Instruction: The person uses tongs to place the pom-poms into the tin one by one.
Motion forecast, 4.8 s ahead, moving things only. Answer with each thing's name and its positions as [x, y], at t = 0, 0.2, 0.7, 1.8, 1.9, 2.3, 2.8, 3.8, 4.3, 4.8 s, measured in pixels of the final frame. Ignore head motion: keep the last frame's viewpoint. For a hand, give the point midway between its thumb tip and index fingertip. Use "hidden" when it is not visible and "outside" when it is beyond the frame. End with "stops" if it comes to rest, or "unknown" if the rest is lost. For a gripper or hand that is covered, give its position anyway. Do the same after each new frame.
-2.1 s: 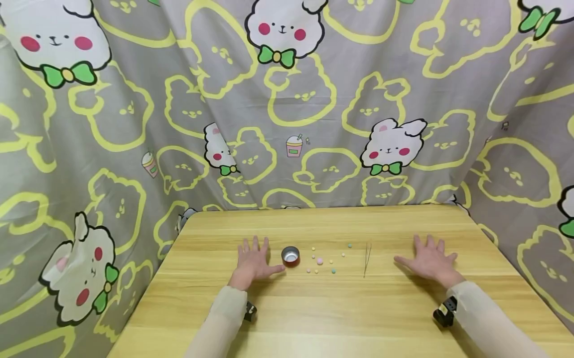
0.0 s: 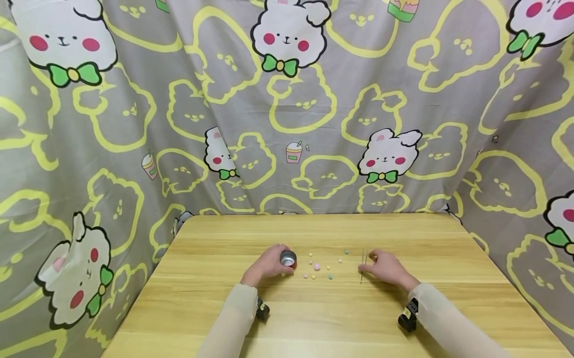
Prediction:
metal tongs: [363, 266] [363, 265] [367, 265] [371, 265] [371, 265] [372, 264] [373, 262] [370, 255] [363, 253] [362, 252]

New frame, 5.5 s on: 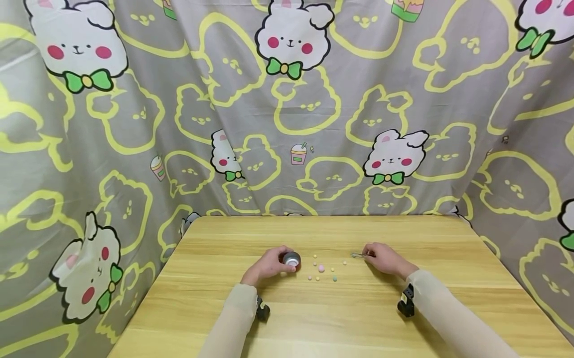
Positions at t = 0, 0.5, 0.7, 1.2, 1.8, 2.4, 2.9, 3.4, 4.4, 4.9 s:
metal tongs: [367, 256] [368, 255] [368, 256] [369, 257] [370, 256] [362, 252] [352, 249] [339, 249] [316, 252] [309, 254]
teal pom-pom: [353, 255] [353, 255] [353, 255] [355, 257] [355, 255] [347, 251] [338, 249] [325, 248] [301, 254] [295, 257]
right hand: [365, 259] [366, 259] [368, 260] [368, 260] [368, 259] [360, 255] [350, 252] [336, 252] [314, 255] [307, 258]

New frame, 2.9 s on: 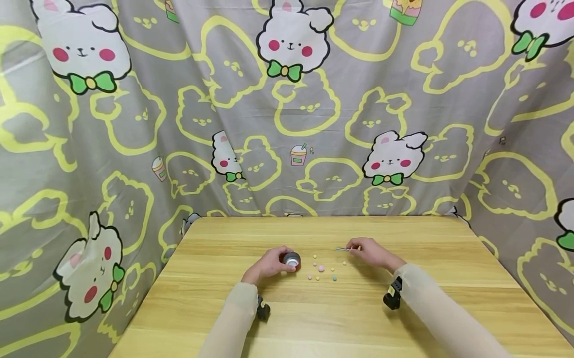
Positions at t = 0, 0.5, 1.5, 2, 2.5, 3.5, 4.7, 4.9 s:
metal tongs: [352, 249] [339, 249] [316, 252] [309, 254] [306, 255] [309, 253] [332, 248] [339, 247]
teal pom-pom: [338, 249] [325, 248] [301, 254] [295, 256] [292, 258] hidden hidden hidden
right hand: [349, 252] [336, 251] [314, 255] [307, 258] [304, 259] [307, 257] [333, 251] [339, 251]

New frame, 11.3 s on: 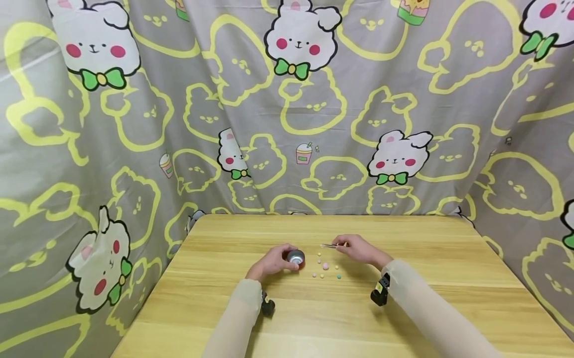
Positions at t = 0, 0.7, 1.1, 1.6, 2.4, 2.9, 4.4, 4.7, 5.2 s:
metal tongs: [336, 246] [323, 246] [317, 249] [311, 251] [310, 252] [310, 251] [345, 254] [348, 259] [351, 262]
white pom-pom: [321, 245] [309, 246] [302, 250] [297, 253] hidden hidden hidden hidden hidden
right hand: [336, 249] [321, 249] [315, 252] [309, 253] [309, 256] [308, 255] [342, 256] [347, 262] [350, 266]

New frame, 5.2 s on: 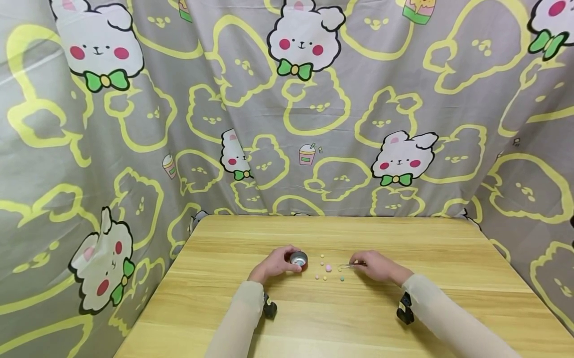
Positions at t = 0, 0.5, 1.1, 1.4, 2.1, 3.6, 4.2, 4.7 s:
metal tongs: [354, 265] [355, 265] [355, 265] [356, 264] [350, 257] [320, 250] [315, 252] [312, 252]
yellow pom-pom: [341, 268] [341, 268] [341, 267] [342, 265] [335, 257] [305, 251] [300, 254] [298, 255]

